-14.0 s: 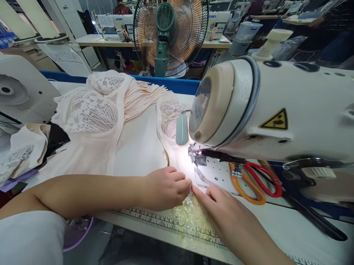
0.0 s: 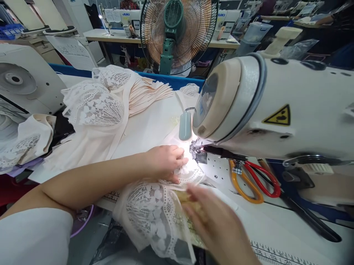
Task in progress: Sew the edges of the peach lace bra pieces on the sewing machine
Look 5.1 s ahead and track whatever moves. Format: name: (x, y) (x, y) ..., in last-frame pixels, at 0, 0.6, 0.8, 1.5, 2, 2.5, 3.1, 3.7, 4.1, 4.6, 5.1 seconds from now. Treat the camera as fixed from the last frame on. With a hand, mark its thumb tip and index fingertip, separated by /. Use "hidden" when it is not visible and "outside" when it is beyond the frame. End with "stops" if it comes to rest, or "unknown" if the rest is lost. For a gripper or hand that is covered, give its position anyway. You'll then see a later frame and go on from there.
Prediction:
peach lace bra piece: (160, 191) (157, 195) (158, 193) (161, 174) (161, 162) (158, 169) (171, 176) (174, 174) (174, 172) (175, 166) (177, 156)
left hand: (178, 183)/(186, 160) (176, 187)/(176, 185) (184, 183)/(185, 179) (184, 161)/(182, 165) (184, 147)/(182, 150) (172, 164)/(170, 168) (171, 162)/(176, 161) (186, 154)/(187, 152) (186, 151)/(186, 151) (175, 181)/(179, 164) (175, 170)/(180, 149)
right hand: (186, 200)/(181, 178) (203, 186)/(197, 188) (199, 182)/(195, 186) (198, 180)/(191, 170) (198, 180)/(190, 171) (193, 192)/(189, 183) (186, 185)/(183, 185) (189, 182)/(188, 174) (190, 180)/(187, 172) (200, 196)/(187, 180) (198, 185)/(189, 168)

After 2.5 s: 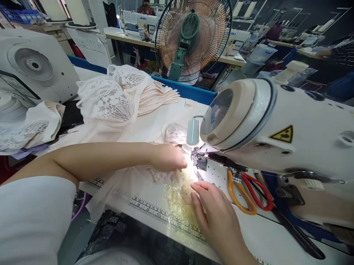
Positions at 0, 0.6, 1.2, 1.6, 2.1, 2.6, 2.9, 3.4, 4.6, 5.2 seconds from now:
peach lace bra piece: (160, 169) (172, 178) (174, 177) (174, 175) (176, 169) (178, 159) (178, 154) (180, 149) (179, 132) (180, 125)
left hand: (174, 167)/(173, 170) (172, 164)/(177, 165) (189, 159)/(189, 157) (188, 156)/(188, 156) (175, 183)/(180, 167) (176, 173)/(182, 153) (176, 163)/(184, 147) (178, 154)/(179, 141) (185, 179)/(179, 178) (184, 163)/(184, 166)
right hand: (193, 196)/(190, 186) (186, 188)/(182, 188) (189, 186)/(187, 178) (189, 184)/(187, 176) (198, 200)/(186, 184) (197, 190)/(189, 173) (195, 186)/(189, 168) (206, 208)/(189, 191) (198, 194)/(188, 180) (192, 183)/(188, 165)

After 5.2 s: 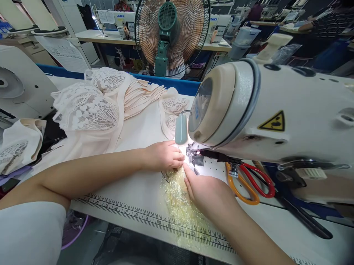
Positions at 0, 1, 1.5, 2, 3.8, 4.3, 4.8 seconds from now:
peach lace bra piece: (170, 124) (178, 114) stops
peach lace bra piece: (90, 113) (90, 113) (90, 124) (1, 157) (157, 242) (154, 232) (154, 213)
left hand: (179, 163)/(180, 166) (167, 116)/(165, 105) (74, 107)/(76, 108) unknown
right hand: (191, 182)/(185, 164) (190, 183)/(186, 171) (186, 183)/(185, 171) (193, 198)/(192, 177) unknown

